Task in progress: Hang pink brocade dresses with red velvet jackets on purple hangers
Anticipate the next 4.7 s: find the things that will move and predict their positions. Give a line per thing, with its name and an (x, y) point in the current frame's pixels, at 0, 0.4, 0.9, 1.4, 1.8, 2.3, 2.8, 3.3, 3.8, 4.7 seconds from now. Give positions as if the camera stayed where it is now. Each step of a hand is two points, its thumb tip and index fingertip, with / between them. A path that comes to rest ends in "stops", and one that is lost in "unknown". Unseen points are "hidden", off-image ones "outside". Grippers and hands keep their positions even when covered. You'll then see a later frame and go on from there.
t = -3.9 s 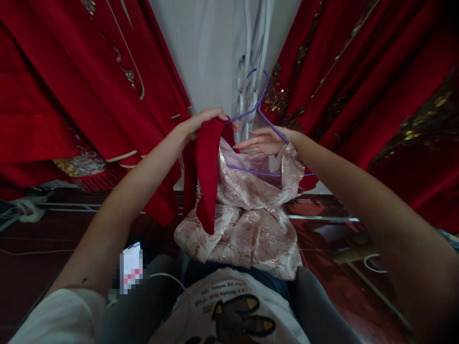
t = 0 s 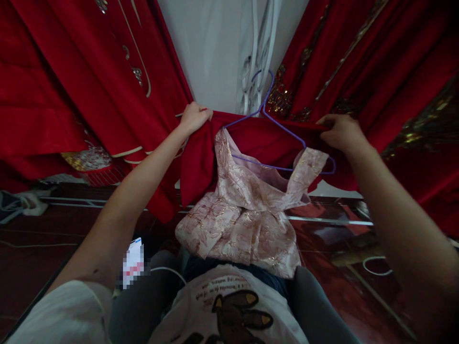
red velvet jacket: (255, 141) (259, 143) (257, 142) (254, 149) (255, 154) (253, 159) (254, 159) (254, 159) (255, 158) (256, 164)
left hand: (208, 114)/(207, 120) (210, 125)/(208, 129) (229, 157)/(226, 149) (241, 169)/(239, 160) (248, 166)/(244, 162) (247, 171)/(247, 166) (245, 170)/(245, 161) (251, 167)/(250, 166) (252, 167)/(252, 167) (219, 177)/(210, 169)
right hand: (322, 134)/(315, 125) (370, 150)/(357, 141) (288, 164)/(296, 156) (264, 169)/(264, 160) (257, 172)/(261, 162) (257, 167)/(256, 160) (255, 161)/(253, 157) (256, 163)/(252, 155) (255, 165)/(255, 156) (278, 198)/(277, 184)

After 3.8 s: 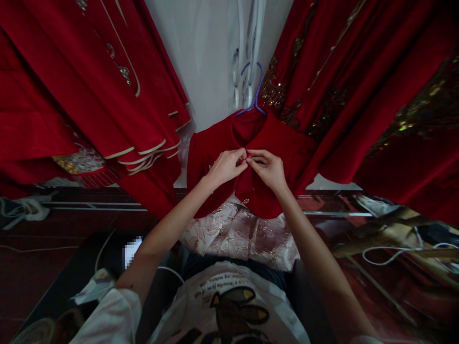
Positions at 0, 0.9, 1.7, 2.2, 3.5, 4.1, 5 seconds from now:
red velvet jacket: (248, 154) (249, 160) (247, 163) (246, 162) (245, 162) (246, 166) (245, 168)
left hand: (246, 163)/(246, 163) (214, 174)/(205, 167) (217, 164)/(216, 167) (220, 171)/(218, 166) (220, 202)/(215, 196) (232, 214)/(235, 211) (226, 211)/(222, 204)
right hand: (249, 161)/(248, 152) (269, 193)/(268, 178) (224, 172)/(224, 167) (222, 168)/(221, 165) (239, 199)/(242, 191) (265, 201)/(264, 194) (230, 209)/(230, 200)

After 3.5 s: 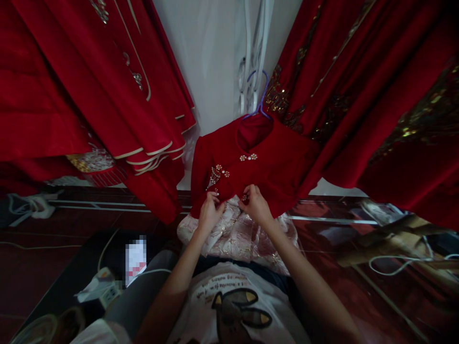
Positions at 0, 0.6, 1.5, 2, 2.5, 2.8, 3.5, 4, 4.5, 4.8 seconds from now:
left hand: (224, 203)/(219, 197) (236, 216)/(239, 212) (230, 212)/(226, 205) (231, 210)/(227, 203) (229, 208)/(226, 205) (227, 207)/(226, 204) (227, 206)/(229, 202) (229, 205)/(229, 204) (229, 205)/(228, 205) (223, 185)/(222, 179)
right hand: (243, 201)/(246, 193) (269, 203)/(268, 196) (235, 210)/(235, 201) (232, 202)/(232, 199) (232, 203)/(230, 200) (231, 201)/(229, 198) (242, 204)/(239, 202) (233, 205)/(237, 202) (231, 204)/(236, 202) (237, 209)/(241, 205)

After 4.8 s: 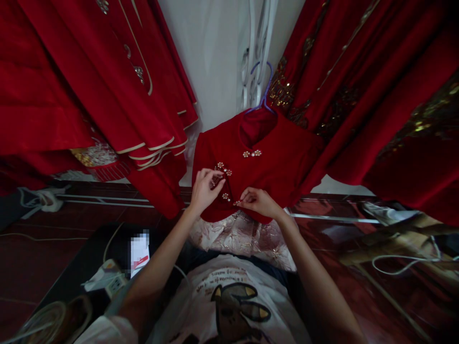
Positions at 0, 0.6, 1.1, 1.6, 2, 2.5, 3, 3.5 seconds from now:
pink brocade dress: (240, 234) (240, 234) (240, 234) (240, 234) (240, 234) (240, 234) (246, 210) (246, 211)
red velvet jacket: (252, 165) (252, 164) (254, 167) (253, 165) (254, 166) (257, 140) (260, 135) (265, 155)
left hand: (224, 181)/(223, 175) (228, 172)/(227, 172) (256, 158)/(254, 152) (260, 154)/(256, 154) (258, 155)/(256, 154) (229, 154)/(225, 159) unknown
right hand: (238, 204)/(242, 201) (240, 204)/(243, 200) (248, 210)/(250, 207) (250, 205)/(250, 206) (249, 188)/(250, 189) (263, 153)/(292, 143) (304, 135)/(318, 132) (316, 130)/(317, 152)

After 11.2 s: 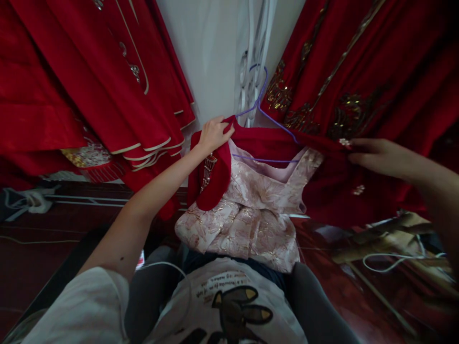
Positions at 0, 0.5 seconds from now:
red velvet jacket: (262, 146) (251, 138)
left hand: (232, 126)/(228, 131) (210, 150)/(205, 150)
right hand: (344, 158)/(339, 151) (284, 159)/(285, 153)

